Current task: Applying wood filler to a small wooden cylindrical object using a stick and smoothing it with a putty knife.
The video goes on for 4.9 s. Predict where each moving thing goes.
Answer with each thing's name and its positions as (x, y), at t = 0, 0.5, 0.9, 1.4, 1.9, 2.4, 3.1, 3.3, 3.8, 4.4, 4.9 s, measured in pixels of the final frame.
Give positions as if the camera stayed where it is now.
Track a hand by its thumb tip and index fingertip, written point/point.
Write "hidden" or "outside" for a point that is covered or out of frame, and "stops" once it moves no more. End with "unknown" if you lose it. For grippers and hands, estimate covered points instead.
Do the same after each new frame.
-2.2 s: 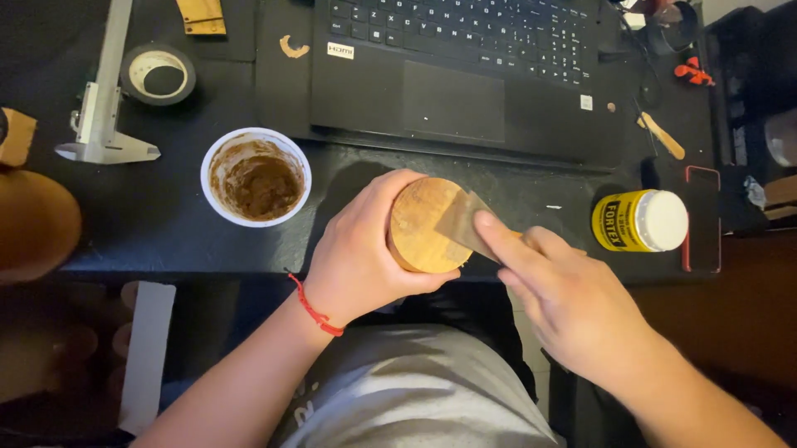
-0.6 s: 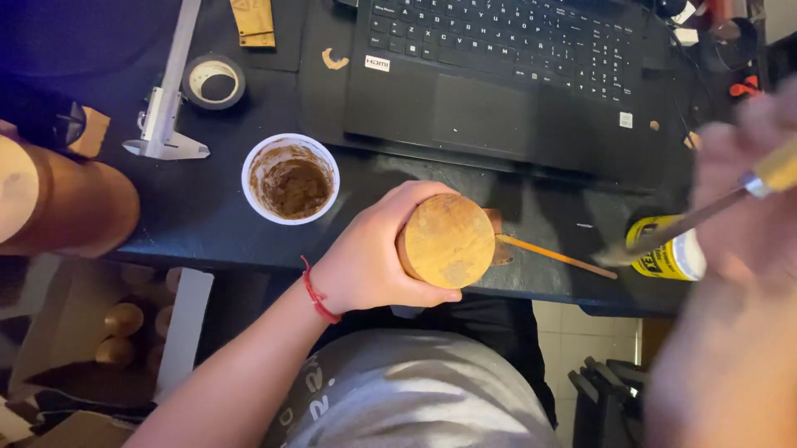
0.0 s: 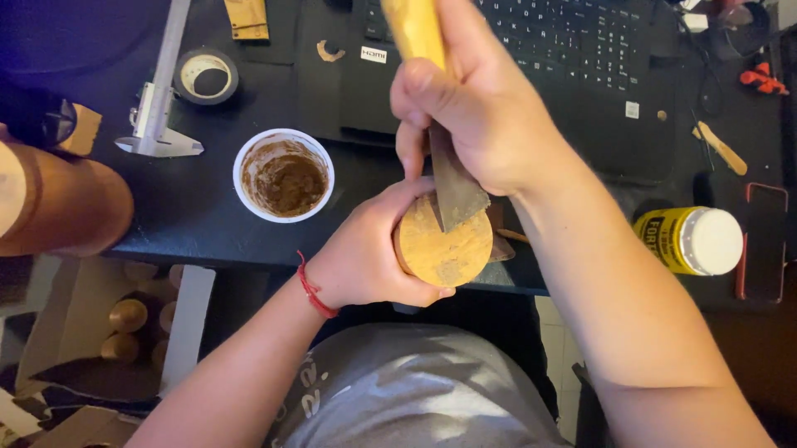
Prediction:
putty knife with wooden handle: (435, 106) (453, 110) (456, 116) (507, 141) (551, 172) (499, 172) (597, 208) (582, 222) (637, 272) (439, 383) outside
left hand: (446, 291)/(450, 189) (445, 291)/(448, 189) (444, 291)/(448, 191) (443, 287)/(454, 193) (446, 286)/(451, 190) (452, 290)/(451, 192) (461, 289)/(455, 195) (463, 290)/(455, 194) (454, 310)/(426, 179) outside outside
right hand: (412, 66)/outside (437, 63)/(439, 68) (456, 58)/(433, 46) (527, 90)/(521, 73) (581, 137)/(614, 82) (504, 158)/(505, 94) (644, 174)/(635, 124) (613, 195)/(619, 151) (714, 262)/(667, 229) (519, 386)/(476, 355) outside

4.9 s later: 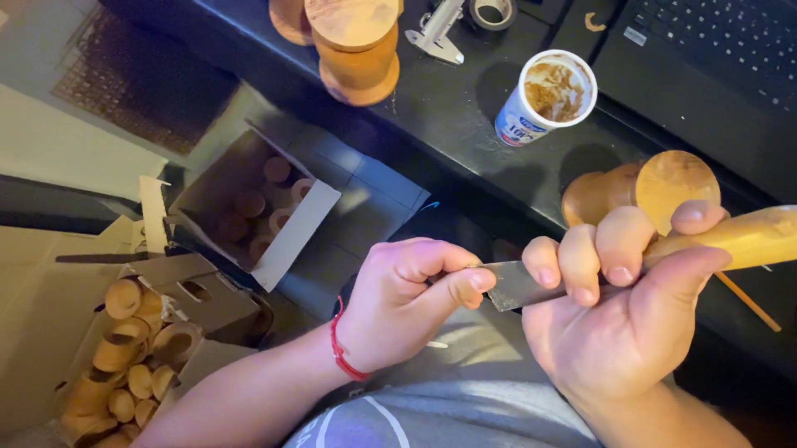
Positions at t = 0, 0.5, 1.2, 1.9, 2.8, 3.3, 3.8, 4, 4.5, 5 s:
putty knife with wooden handle: (641, 261) (606, 285) (701, 340) (780, 385) outside outside outside outside outside outside
left hand: (489, 276)/(476, 295) (322, 226)/(322, 245) (252, 216)/(239, 235) (540, 60)/(531, 71) (559, 72)/(539, 73) (614, 220)/(638, 148) (655, 250)/(683, 162) stops
right hand: (714, 260)/(684, 228) (686, 290)/(666, 253) unknown

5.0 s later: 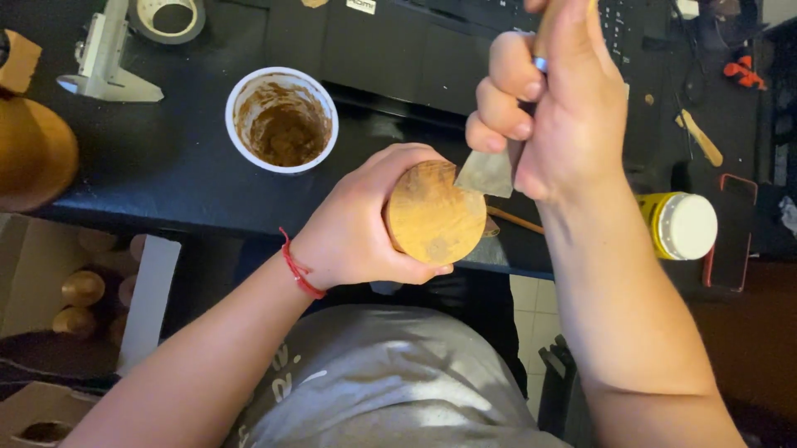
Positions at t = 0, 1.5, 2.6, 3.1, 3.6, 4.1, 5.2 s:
putty knife with wooden handle: (533, 75) (521, 126) (522, 113) (502, 101) (508, 113) (502, 120) (512, 113)
turned wooden cylinder: (436, 213) (447, 223) (448, 225) stops
left hand: (447, 269)/(445, 169) (436, 281)/(442, 168) (434, 282)/(444, 175) (433, 282)/(442, 171) stops
right hand: (582, 0)/(533, 20) (578, 64)/(533, 99) (576, 53)/(535, 94) (557, 40)/(509, 74) (570, 48)/(524, 81) (557, 51)/(513, 84) (575, 56)/(528, 81)

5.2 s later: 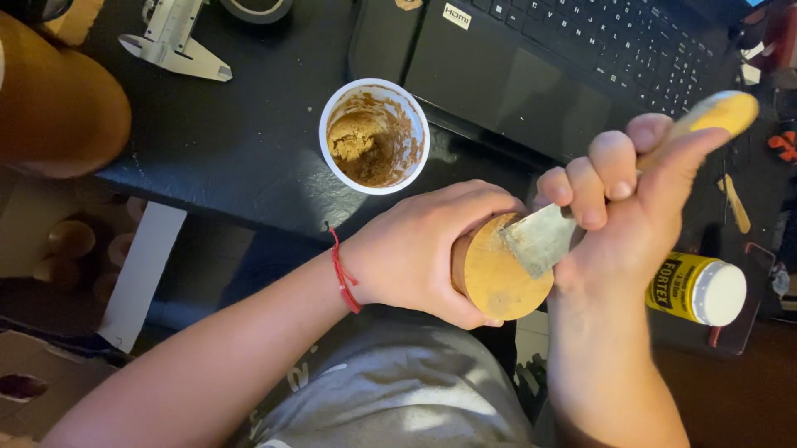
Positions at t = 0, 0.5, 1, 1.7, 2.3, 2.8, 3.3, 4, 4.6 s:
putty knife with wooden handle: (623, 178) (619, 161) (600, 168) (597, 167) (592, 167) (607, 151) (605, 169) (601, 169) (675, 194)
right hand: (723, 144)/(643, 147) (702, 115)/(629, 135) (682, 117)/(613, 136) (680, 117)/(612, 132) (667, 103)/(608, 125) (676, 98)/(614, 126) (695, 112)/(622, 131) (673, 105)/(610, 132) (792, 169)/(698, 164)

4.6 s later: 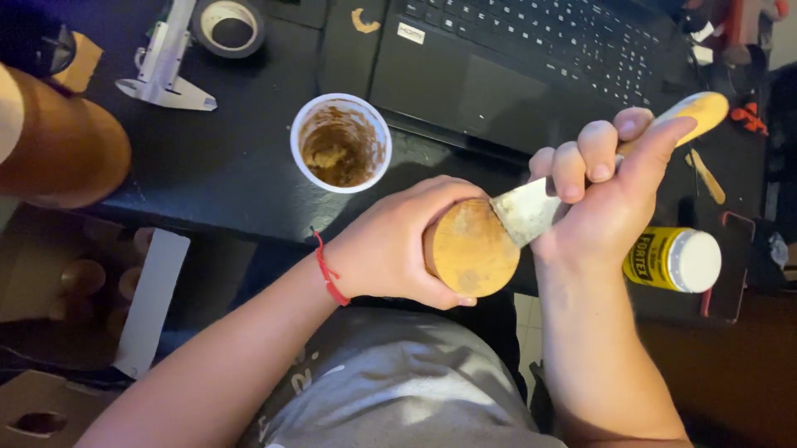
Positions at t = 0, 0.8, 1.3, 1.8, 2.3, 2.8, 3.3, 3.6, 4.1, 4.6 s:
putty knife with wooden handle: (606, 164) (575, 172) (573, 170) (588, 181) (574, 175) (568, 174) (594, 210) (612, 266) (654, 347) outside
turned wooden cylinder: (473, 248) (473, 246) (477, 248) (482, 252) (485, 255) (472, 249) (463, 233) (453, 214) (464, 206) (464, 206)
left hand: (468, 306)/(485, 205) (469, 303)/(485, 207) (470, 304)/(485, 207) (468, 303)/(485, 205) (466, 303)/(483, 208) (467, 305)/(486, 209) (471, 303)/(490, 206) (477, 304)/(490, 201) (446, 418)/(423, 350) outside
right hand: (690, 129)/(624, 136) (625, 135)/(583, 156) (613, 134)/(586, 163) (636, 145)/(597, 157) (632, 151)/(592, 149) (601, 172)/(569, 162) (589, 217)/(583, 186) (637, 240)/(615, 229) (766, 372)/(671, 308) outside/(223, 422)

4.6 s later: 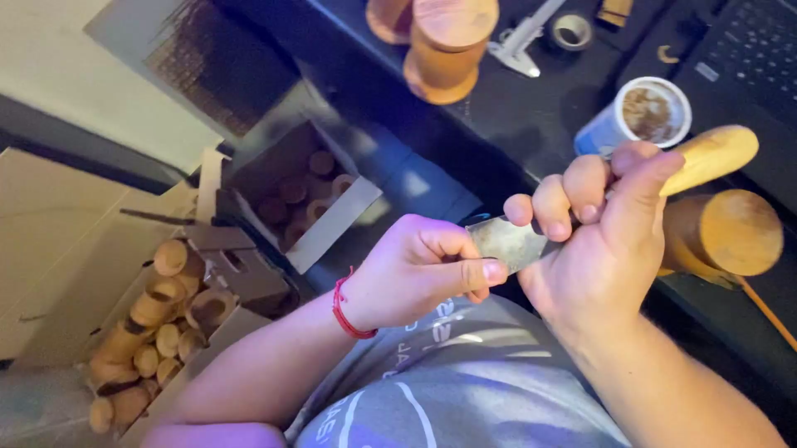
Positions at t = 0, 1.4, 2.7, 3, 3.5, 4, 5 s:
putty knife with wooden handle: (608, 203) (366, 298) (353, 295) (364, 300) (358, 296) (333, 273) (344, 280)
left hand: (504, 269)/(479, 293) (220, 279)/(207, 272) (259, 272)/(238, 287) (259, 286)/(237, 291) (209, 276)/(202, 292) (229, 253)/(214, 270) (212, 244)/(218, 259)
right hand: (684, 164)/(622, 177) (369, 325)/(354, 287) (358, 325)/(347, 279) (369, 327)/(359, 286) (360, 322)/(344, 280) (335, 301)/(334, 259) (348, 305)/(335, 265)

